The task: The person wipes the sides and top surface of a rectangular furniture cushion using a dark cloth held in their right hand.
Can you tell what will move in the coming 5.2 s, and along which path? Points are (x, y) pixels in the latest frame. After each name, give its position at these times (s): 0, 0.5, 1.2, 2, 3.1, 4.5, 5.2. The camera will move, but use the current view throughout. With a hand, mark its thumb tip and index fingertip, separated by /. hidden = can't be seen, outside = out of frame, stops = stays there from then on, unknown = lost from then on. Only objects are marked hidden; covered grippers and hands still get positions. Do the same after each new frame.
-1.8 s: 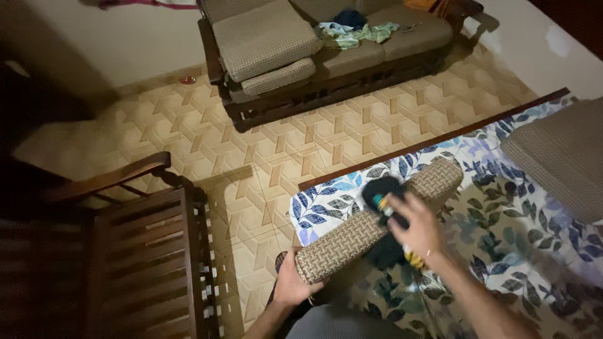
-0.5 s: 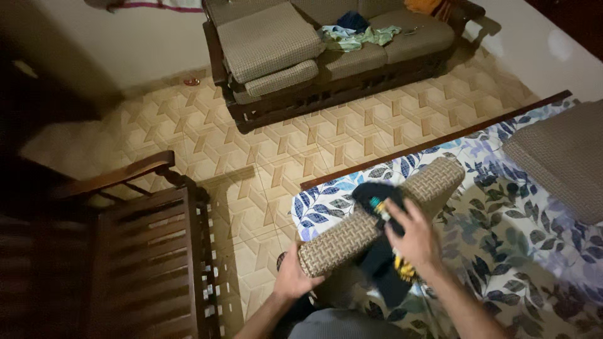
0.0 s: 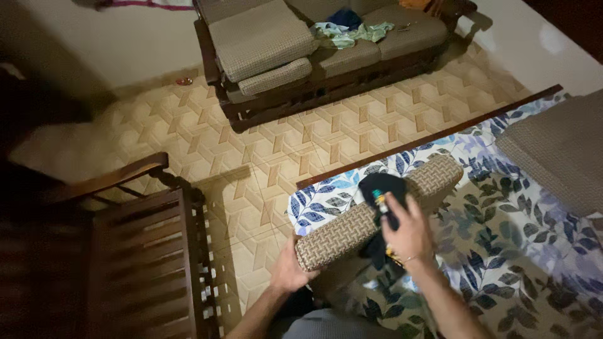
beige woven rectangular cushion: (379, 217) (383, 224) (384, 228) (383, 227) (384, 226) (383, 225) (388, 225)
dark cloth with colorful print: (384, 209) (364, 223) (364, 224) (353, 233) (366, 238) (333, 249) (374, 223)
right hand: (383, 219)/(389, 194) (367, 249)/(369, 219) (368, 259)/(370, 226) (355, 268)/(355, 235) (373, 252)/(372, 222) (343, 282)/(328, 252) (379, 254)/(380, 221)

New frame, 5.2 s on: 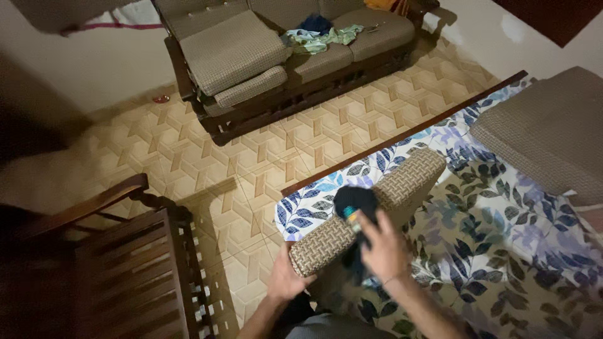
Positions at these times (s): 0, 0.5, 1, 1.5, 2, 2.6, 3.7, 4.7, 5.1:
dark cloth with colorful print: (357, 217) (346, 229) (341, 237) (348, 230) (355, 223) (399, 188) (391, 202) (369, 225) (375, 208)
right hand: (365, 246)/(362, 213) (349, 259)/(339, 225) (354, 265)/(344, 232) (366, 261)/(349, 227) (359, 258)/(347, 222) (400, 211)/(388, 182) (401, 200)/(401, 175) (386, 228)/(377, 200) (382, 234)/(366, 205)

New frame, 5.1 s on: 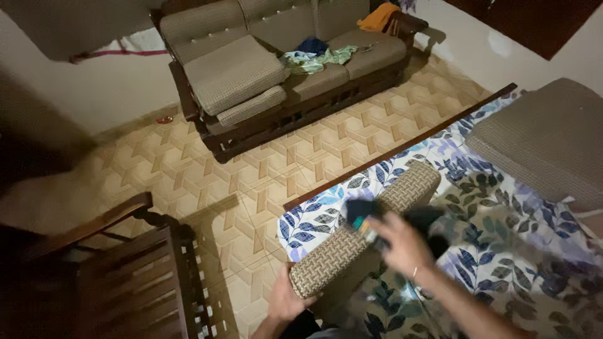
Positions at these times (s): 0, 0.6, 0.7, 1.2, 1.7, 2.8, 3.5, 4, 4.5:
dark cloth with colorful print: (377, 223) (390, 213) (353, 245) (400, 205) (404, 203) (382, 215) (402, 205) (374, 222) (352, 245)
right hand: (384, 250)/(368, 220) (395, 237)/(384, 212) (373, 263)/(352, 236) (403, 230)/(389, 201) (414, 202)/(410, 176) (398, 218)/(390, 194) (412, 208)/(406, 185) (391, 229)/(380, 202) (381, 261)/(352, 236)

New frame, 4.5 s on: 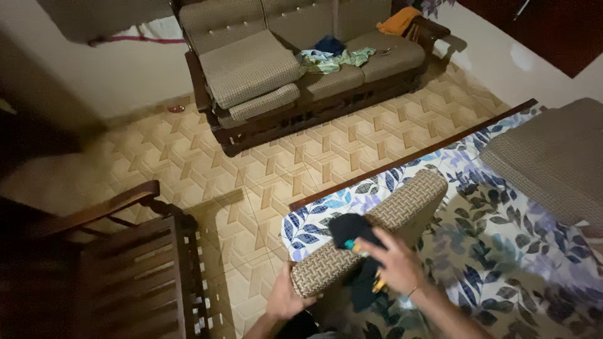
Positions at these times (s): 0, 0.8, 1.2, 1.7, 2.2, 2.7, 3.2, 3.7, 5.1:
dark cloth with colorful print: (358, 249) (350, 249) (381, 235) (371, 242) (374, 243) (358, 259) (353, 263) (349, 269) (345, 254)
left hand: (320, 296)/(300, 261) (322, 300)/(304, 264) (321, 299)/(301, 261) (322, 296)/(300, 256) (324, 293)/(302, 249) (318, 294)/(299, 252) stops
right hand: (386, 267)/(358, 240) (354, 264)/(354, 239) (381, 223)/(371, 201) (388, 241)/(376, 217) (399, 231)/(388, 211) (386, 246)/(373, 225) (380, 252)/(365, 231) (367, 260)/(353, 242) (354, 270)/(336, 251)

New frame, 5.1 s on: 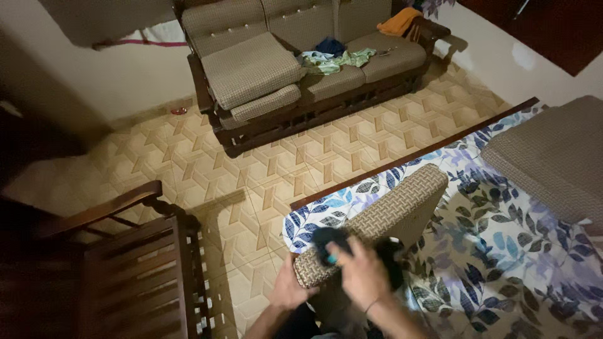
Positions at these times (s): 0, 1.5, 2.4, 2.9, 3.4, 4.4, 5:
dark cloth with colorful print: (343, 251) (340, 235) (347, 266) (339, 270) (325, 282) (325, 264) (335, 266)
left hand: (318, 289)/(299, 253) (322, 277)/(298, 244) (322, 282)/(301, 244) (322, 283)/(302, 248) (318, 287)/(296, 247) (315, 275)/(315, 249) (315, 281)/(300, 249)
right hand: (352, 268)/(334, 249) (353, 252)/(338, 233) (366, 261)/(352, 238) (367, 263)/(349, 249) (346, 278)/(325, 263) (332, 274)/(314, 256) (344, 267)/(327, 249)

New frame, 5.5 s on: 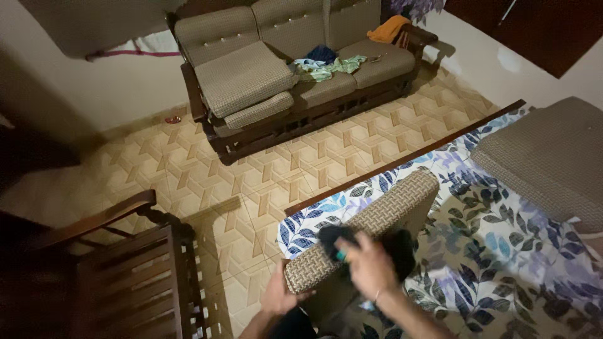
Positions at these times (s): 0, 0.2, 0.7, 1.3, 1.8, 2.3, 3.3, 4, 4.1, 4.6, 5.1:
beige woven rectangular cushion: (366, 236) (372, 242) (368, 239) (371, 238) (367, 240) (374, 234) (371, 244) (374, 241) (373, 242) (377, 240) (372, 240)
dark cloth with colorful print: (353, 248) (349, 268) (419, 202) (331, 263) (418, 203) (316, 285) (357, 257) (419, 207) (419, 206) (325, 287) (403, 211)
left hand: (314, 293)/(293, 259) (318, 297)/(300, 259) (320, 299)/(298, 262) (316, 298)/(301, 267) (317, 299)/(299, 261) (312, 297)/(311, 268) (319, 304)/(294, 270) (324, 305)/(300, 262) stops
right hand: (360, 262)/(342, 245) (370, 265)/(351, 248) (428, 202)/(427, 181) (348, 272)/(329, 258) (428, 199)/(422, 179) (328, 296)/(311, 278) (374, 269)/(361, 246) (434, 201)/(426, 182) (433, 200)/(427, 182) (341, 295)/(323, 275) (423, 200)/(416, 182)

